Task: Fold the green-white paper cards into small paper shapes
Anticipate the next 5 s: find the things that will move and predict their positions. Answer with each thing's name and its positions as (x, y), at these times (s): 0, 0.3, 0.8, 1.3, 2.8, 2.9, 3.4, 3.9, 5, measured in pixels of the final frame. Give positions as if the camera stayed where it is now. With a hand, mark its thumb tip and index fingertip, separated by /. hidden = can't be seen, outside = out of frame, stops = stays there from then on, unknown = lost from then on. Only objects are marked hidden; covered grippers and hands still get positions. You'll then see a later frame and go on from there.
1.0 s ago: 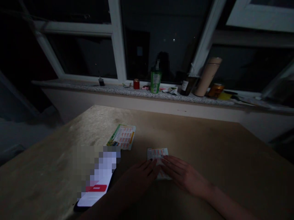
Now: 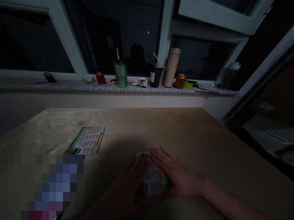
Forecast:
green-white printed paper card: (151, 175) (151, 173) (151, 176) (148, 173) (145, 161) (145, 161) (146, 161) stops
left hand: (151, 201)/(151, 161) (147, 199)/(150, 163) (146, 198)/(150, 166) (145, 197)/(150, 164) (147, 204)/(153, 170) (147, 203)/(153, 169) (144, 203)/(152, 167) (146, 206)/(152, 169) (151, 215)/(150, 171)
right hand: (162, 198)/(150, 157) (159, 197)/(149, 156) (163, 203)/(148, 162) (157, 193)/(157, 188) (149, 157)/(148, 155) (149, 157)/(148, 154) (149, 157)/(148, 155) (148, 157)/(148, 155) (162, 213)/(152, 171)

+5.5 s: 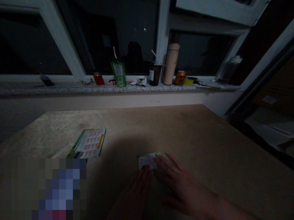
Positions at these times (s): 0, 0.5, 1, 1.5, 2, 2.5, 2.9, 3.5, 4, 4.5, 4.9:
green-white printed paper card: (150, 162) (150, 162) (151, 162) (150, 164) (151, 167) (148, 175) (149, 178) (148, 175) (150, 178) (148, 170) (147, 167)
left hand: (154, 212)/(153, 173) (152, 208)/(153, 172) (143, 198)/(153, 173) (146, 213)/(147, 173) (141, 197)/(141, 166) (140, 183)/(145, 163) (145, 200)/(151, 171) (146, 191)/(152, 183) (144, 213)/(148, 171) (142, 212)/(147, 173) (143, 211)/(145, 172)
right hand: (163, 205)/(151, 171) (167, 200)/(154, 172) (170, 193)/(159, 170) (170, 189)/(160, 170) (168, 198)/(157, 185) (158, 209)/(147, 195) (157, 199)/(148, 185) (156, 190)/(148, 184) (157, 199)/(151, 185) (151, 166)/(154, 171) (152, 159)/(152, 159)

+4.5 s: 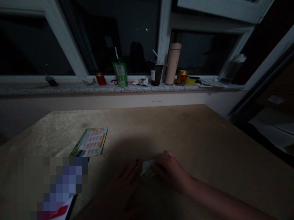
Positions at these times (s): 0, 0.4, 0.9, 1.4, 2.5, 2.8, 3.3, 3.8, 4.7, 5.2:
left hand: (143, 210)/(147, 173) (144, 210)/(146, 171) (141, 192)/(147, 171) (145, 203)/(152, 174) (145, 201)/(152, 172) (144, 202)/(152, 171) (148, 208)/(153, 171) (148, 209)/(154, 170) outside/(152, 171) outside/(154, 172)
right hand: (152, 165)/(155, 171) (153, 158)/(153, 158) (153, 159)/(152, 160) (153, 160)/(153, 161) (154, 161)/(152, 160) (154, 160)/(153, 160) (154, 161)/(153, 157) (154, 160)/(154, 159) (161, 196)/(150, 173) (163, 186)/(155, 170)

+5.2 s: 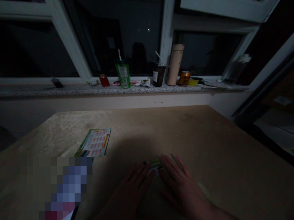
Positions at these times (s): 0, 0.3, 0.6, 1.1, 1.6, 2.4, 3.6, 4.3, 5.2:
left hand: outside/(157, 173) outside/(157, 173) (152, 218)/(154, 171) outside/(153, 172) (145, 208)/(152, 174) (141, 214)/(149, 176) outside/(153, 177) outside/(150, 179) (138, 217)/(151, 180)
right hand: (166, 188)/(158, 171) (165, 184)/(158, 172) (162, 191)/(153, 177) (162, 192)/(152, 178) (162, 191)/(153, 178) (161, 192)/(153, 180) (161, 193)/(151, 177) (161, 192)/(154, 177) (165, 183)/(159, 173)

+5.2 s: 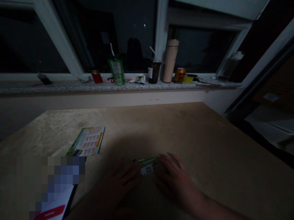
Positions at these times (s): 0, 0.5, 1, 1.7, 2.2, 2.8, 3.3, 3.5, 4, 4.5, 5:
left hand: (133, 213)/(145, 177) (132, 212)/(145, 178) (134, 185)/(143, 167) (141, 173)/(145, 159) (143, 178)/(147, 168) (142, 190)/(152, 174) (144, 215)/(154, 175) (146, 217)/(154, 174) (145, 210)/(154, 174) (143, 212)/(153, 174) (141, 211)/(150, 172)
right hand: (159, 179)/(154, 170) (165, 183)/(157, 171) (164, 181)/(157, 171) (155, 171)/(150, 167) (154, 172)/(153, 173) (161, 169)/(159, 171) (159, 174)/(159, 172) (154, 165)/(157, 164) (151, 162)/(154, 158) stops

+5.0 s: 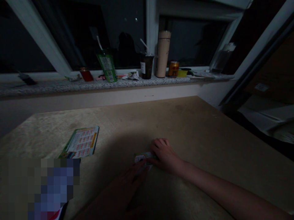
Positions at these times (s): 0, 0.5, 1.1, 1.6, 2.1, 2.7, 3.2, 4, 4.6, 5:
left hand: (139, 207)/(146, 169) (140, 207)/(148, 171) (141, 207)/(151, 171) (145, 207)/(151, 171) (147, 210)/(153, 170) (147, 214)/(151, 170) (148, 215)/(153, 171) (148, 212)/(152, 171) (134, 181)/(150, 175) (139, 179)/(146, 172)
right hand: (148, 159)/(152, 154) (147, 158)/(151, 155) (148, 157)/(150, 154) (149, 156)/(150, 155) (151, 156)/(149, 155) (158, 189)/(147, 166) (160, 177)/(153, 160) (161, 172)/(153, 159) (156, 178)/(150, 175) (151, 173)/(152, 176)

